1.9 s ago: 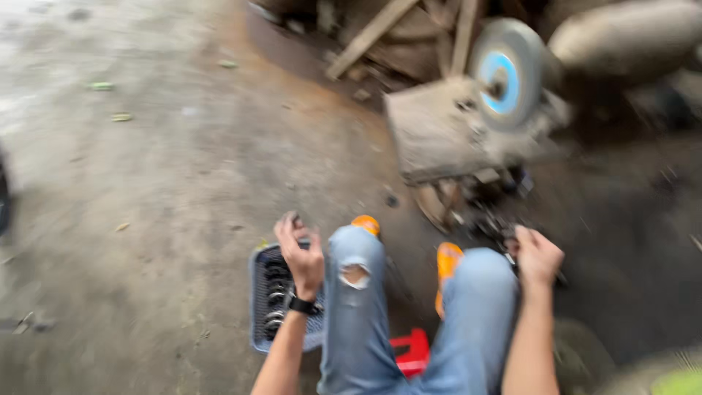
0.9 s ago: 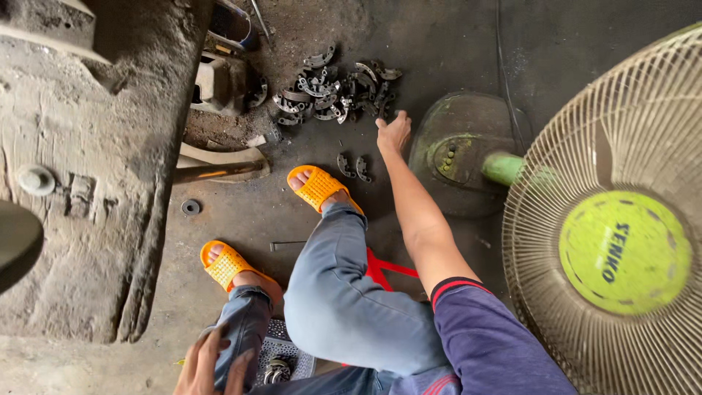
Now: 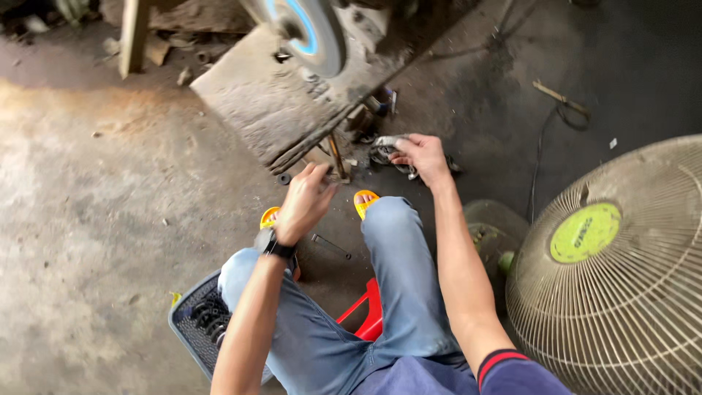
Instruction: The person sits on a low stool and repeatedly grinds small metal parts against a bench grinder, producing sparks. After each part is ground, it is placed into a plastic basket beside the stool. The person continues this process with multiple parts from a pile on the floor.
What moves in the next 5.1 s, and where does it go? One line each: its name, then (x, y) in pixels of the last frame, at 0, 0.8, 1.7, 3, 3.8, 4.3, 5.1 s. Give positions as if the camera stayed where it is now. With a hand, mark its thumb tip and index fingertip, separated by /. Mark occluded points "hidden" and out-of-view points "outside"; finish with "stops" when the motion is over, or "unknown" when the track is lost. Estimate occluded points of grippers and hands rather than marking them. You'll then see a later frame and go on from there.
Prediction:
curved metal clutch shoe: (388, 143) (332, 90) (331, 90) (315, 88) (317, 89) (320, 90) (299, 95)
left hand: (335, 187)/(332, 174) (320, 90)/(321, 93) (321, 85)/(321, 86) (310, 92)/(311, 96) (310, 96)/(310, 96) (314, 93)/(315, 94) (287, 107)/(285, 104)
right hand: (396, 144)/(394, 142) (343, 91)/(342, 90) (342, 86)/(340, 87) (331, 87)/(330, 85) (331, 89)/(329, 88) (334, 84)/(332, 84) (307, 98)/(307, 97)

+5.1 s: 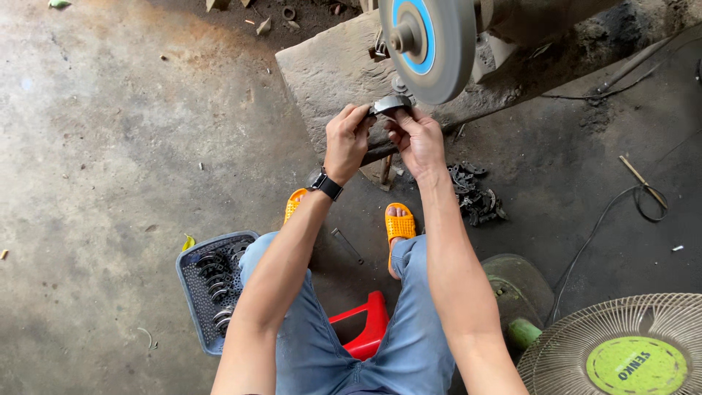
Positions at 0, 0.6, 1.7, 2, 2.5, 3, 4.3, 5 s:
curved metal clutch shoe: (389, 104) (428, 108) (423, 107) (410, 103) (394, 98) (406, 103) (401, 99) (401, 99)
left hand: (374, 114)/(373, 111) (421, 103)/(424, 104) (419, 109)/(420, 109) (404, 114)/(405, 115) (381, 118)/(382, 115) (400, 116)/(403, 117) (391, 117)/(395, 114) (392, 113)/(393, 116)
right hand: (396, 108)/(395, 106) (446, 102)/(445, 100) (444, 101)/(441, 101) (426, 102)/(424, 102) (401, 101)/(400, 100) (423, 102)/(421, 102) (411, 100)/(408, 99) (419, 100)/(416, 98)

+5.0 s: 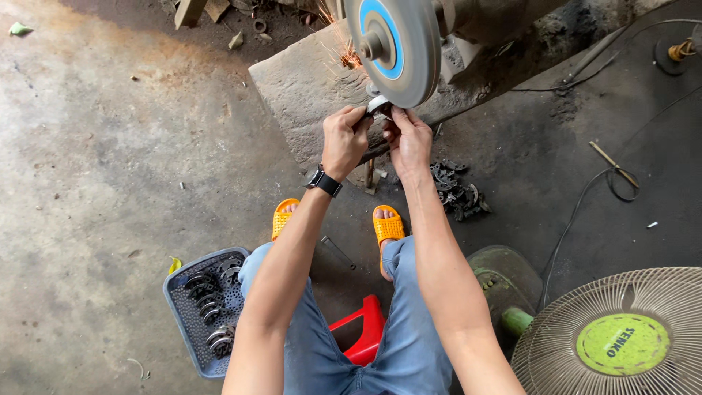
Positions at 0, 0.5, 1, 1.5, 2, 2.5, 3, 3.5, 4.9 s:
curved metal clutch shoe: (377, 105) (372, 107) (374, 102) (368, 103) (374, 104) (369, 102) (358, 105) (372, 103) (375, 103)
left hand: (370, 119)/(370, 122) (358, 130)/(356, 130) (361, 124)/(362, 126) (354, 125)/(356, 124) (365, 125)/(367, 123) (357, 124)/(359, 125) (342, 126)/(343, 123) (358, 126)/(362, 124) (366, 115)/(366, 118)
right hand: (395, 105)/(392, 104) (380, 110)/(379, 108) (383, 103)/(379, 102) (375, 103)/(372, 105) (385, 105)/(381, 106) (378, 104)/(374, 105) (366, 108)/(363, 108) (381, 106)/(376, 105) (391, 106)/(386, 107)

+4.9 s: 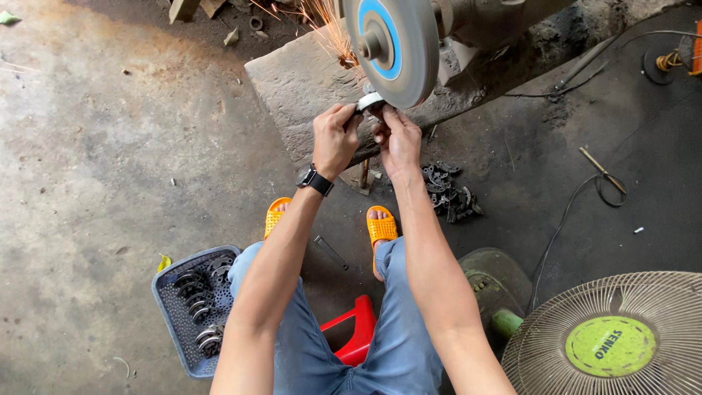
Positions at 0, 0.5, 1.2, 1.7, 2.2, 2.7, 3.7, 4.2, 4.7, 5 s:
curved metal clutch shoe: (370, 102) (376, 105) (395, 111) (367, 111) (371, 102) (358, 102) (371, 100) (355, 105) (370, 102) (366, 102)
left hand: (360, 114)/(361, 116) (364, 121)/(364, 116) (391, 118)/(393, 117) (352, 129)/(353, 124) (358, 122)/(361, 121) (344, 124)/(345, 122) (357, 122)/(359, 118) (338, 124)/(339, 122) (357, 122)/(359, 120) (351, 122)/(353, 120)
right hand: (386, 106)/(380, 106) (390, 111)/(387, 108) (417, 101)/(411, 99) (376, 114)/(373, 112) (380, 103)/(378, 104) (367, 104)/(363, 104) (380, 104)/(375, 106) (364, 110)/(360, 109) (381, 105)/(377, 105) (375, 104)/(371, 106)

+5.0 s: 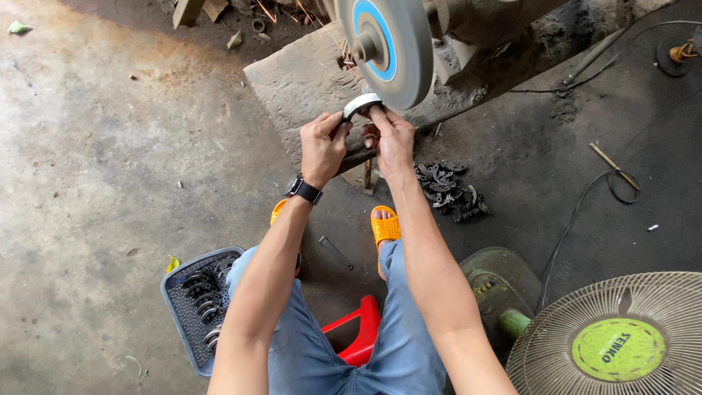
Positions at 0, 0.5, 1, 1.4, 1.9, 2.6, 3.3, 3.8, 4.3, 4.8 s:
curved metal clutch shoe: (362, 103) (349, 105) (390, 112) (387, 112) (363, 114) (388, 111) (391, 112) (359, 119) (371, 103) (367, 104)
left hand: (347, 124)/(348, 122) (332, 124)/(333, 120) (383, 122)/(385, 123) (384, 121)/(386, 122) (349, 132)/(349, 125) (387, 117)/(387, 112) (383, 119)/(386, 115) (343, 142)/(344, 135) (358, 120)/(360, 120) (357, 119)/(359, 119)
right hand: (371, 106)/(367, 107) (357, 109)/(354, 109) (410, 106)/(407, 106) (406, 103)/(405, 104) (372, 117)/(370, 116) (408, 103)/(407, 104) (409, 100)/(406, 101) (365, 122)/(363, 119) (381, 105)/(378, 106) (380, 105)/(376, 105)

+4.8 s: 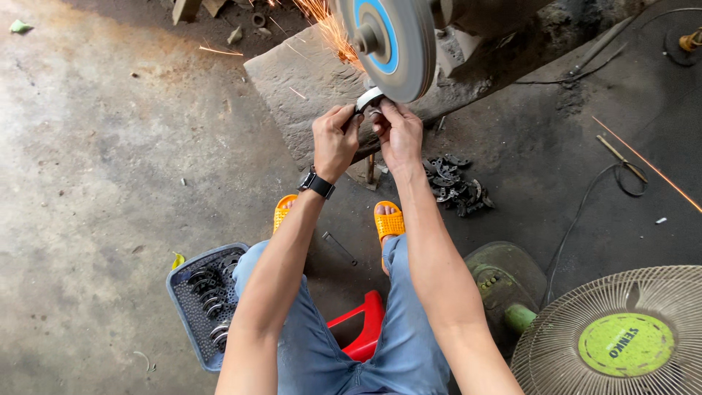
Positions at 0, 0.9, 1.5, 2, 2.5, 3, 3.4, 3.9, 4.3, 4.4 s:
curved metal clutch shoe: (370, 99) (369, 100) (393, 111) (390, 106) (374, 100) (404, 113) (401, 111) (374, 110) (383, 114) (396, 109)
left hand: (360, 115)/(361, 114) (356, 118)/(360, 115) (376, 121)/(375, 116) (371, 109)/(376, 110) (360, 111)/(361, 112) (386, 114)/(389, 115) (384, 111)/(387, 111) (364, 130)/(370, 127) (364, 128)/(366, 121) (372, 121)/(378, 112)
right hand: (383, 99)/(379, 100) (380, 102)/(377, 100) (403, 114)/(397, 111) (402, 108)/(398, 108) (384, 107)/(381, 106) (413, 113)/(408, 116) (414, 108)/(406, 112) (388, 106)/(384, 109) (393, 114)/(388, 114) (404, 111)/(399, 110)

